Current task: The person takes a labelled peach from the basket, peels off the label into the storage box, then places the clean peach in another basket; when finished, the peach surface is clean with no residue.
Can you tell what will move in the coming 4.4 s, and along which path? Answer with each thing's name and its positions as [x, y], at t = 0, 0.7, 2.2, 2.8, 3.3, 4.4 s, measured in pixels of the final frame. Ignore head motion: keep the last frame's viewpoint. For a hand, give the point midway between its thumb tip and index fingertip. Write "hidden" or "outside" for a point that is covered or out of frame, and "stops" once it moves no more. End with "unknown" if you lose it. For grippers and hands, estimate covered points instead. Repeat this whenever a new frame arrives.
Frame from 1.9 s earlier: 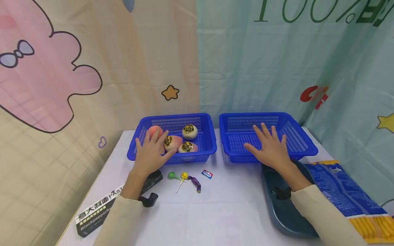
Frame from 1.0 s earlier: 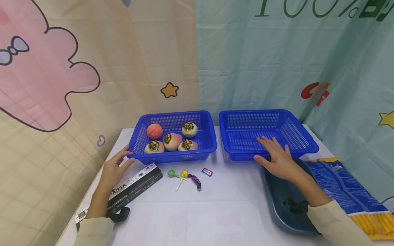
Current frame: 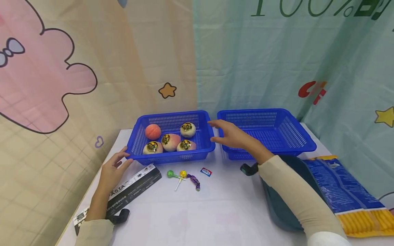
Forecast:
pale pink and yellow peach: [187, 146] [185, 146] [227, 193] stops
black and yellow oval label: [185, 144] [186, 144] [227, 188] stops
right hand: [208, 132] [183, 148] [225, 192] [230, 188] [235, 182] [232, 185]

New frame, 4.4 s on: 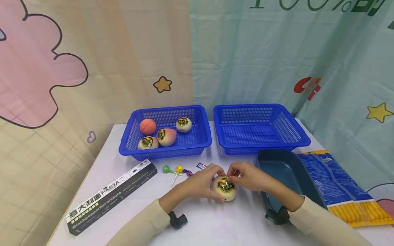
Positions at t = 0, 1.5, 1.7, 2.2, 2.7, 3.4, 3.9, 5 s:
pale pink and yellow peach: [225, 189] [224, 189] [224, 189] [224, 186] [235, 130] [235, 139] stops
black and yellow oval label: [226, 185] [266, 170] stops
left hand: [224, 190] [223, 190] [223, 190] [225, 185] [236, 132] [236, 139] [206, 135] [122, 153]
right hand: [228, 181] [268, 167] [268, 168] [281, 143] [298, 136] [297, 136] [299, 134] [187, 126]

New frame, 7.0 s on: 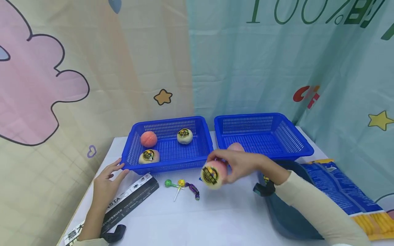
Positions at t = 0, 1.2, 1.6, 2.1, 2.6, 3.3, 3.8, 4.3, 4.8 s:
pale pink and yellow peach: [214, 174] [231, 195] [232, 195] [231, 196] stops
black and yellow oval label: [210, 175] [227, 196] [228, 196] [229, 198] [230, 198] [230, 197] [261, 190] [289, 183] [288, 183]
left hand: [123, 168] [207, 197] [228, 197] stops
right hand: [212, 173] [232, 193] [236, 193] [231, 191] stops

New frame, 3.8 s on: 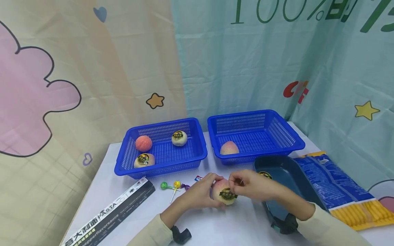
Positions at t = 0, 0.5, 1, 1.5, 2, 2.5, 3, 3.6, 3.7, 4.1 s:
pale pink and yellow peach: [224, 192] [223, 192] [223, 191] [223, 192] [225, 152] [226, 128] [225, 138] stops
black and yellow oval label: [255, 186] [283, 178] stops
left hand: [223, 194] [223, 193] [223, 193] [224, 194] [224, 154] [228, 128] [220, 136] [194, 137] [178, 143] [125, 165]

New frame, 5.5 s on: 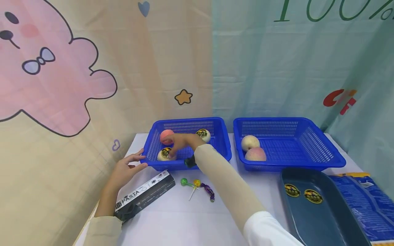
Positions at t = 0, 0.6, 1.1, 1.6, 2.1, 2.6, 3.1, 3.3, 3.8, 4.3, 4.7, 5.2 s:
pale pink and yellow peach: [167, 155] [166, 155] [179, 140] [228, 168] [240, 200] stops
black and yellow oval label: [166, 152] [166, 152] [181, 135] [233, 164] [242, 197] [244, 195] stops
left hand: [144, 162] [144, 161] [144, 161] [144, 160] [143, 161] [144, 160] [145, 159] [152, 160] [233, 194] [244, 200] stops
right hand: [162, 150] [164, 157] [177, 141] [227, 168] [239, 201] [240, 199] [241, 197] [245, 193] [256, 188] [250, 194] stops

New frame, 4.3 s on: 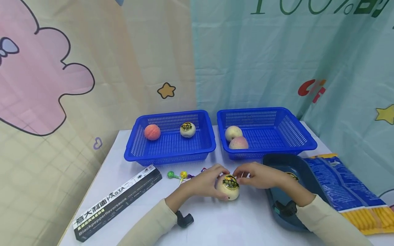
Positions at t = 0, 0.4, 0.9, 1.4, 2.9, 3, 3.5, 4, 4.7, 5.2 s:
pale pink and yellow peach: [228, 187] [227, 188] [228, 188] [227, 187] [228, 188] [229, 187] [250, 140] [258, 140] [254, 142] [254, 142]
black and yellow oval label: [230, 182] [230, 182] [231, 182] [272, 179] [277, 190] stops
left hand: [229, 187] [229, 189] [229, 189] [228, 188] [229, 188] [230, 187] [252, 140] [262, 142] [252, 138] [155, 143]
right hand: [234, 181] [231, 180] [233, 180] [272, 174] [296, 138] [301, 137] [304, 138] stops

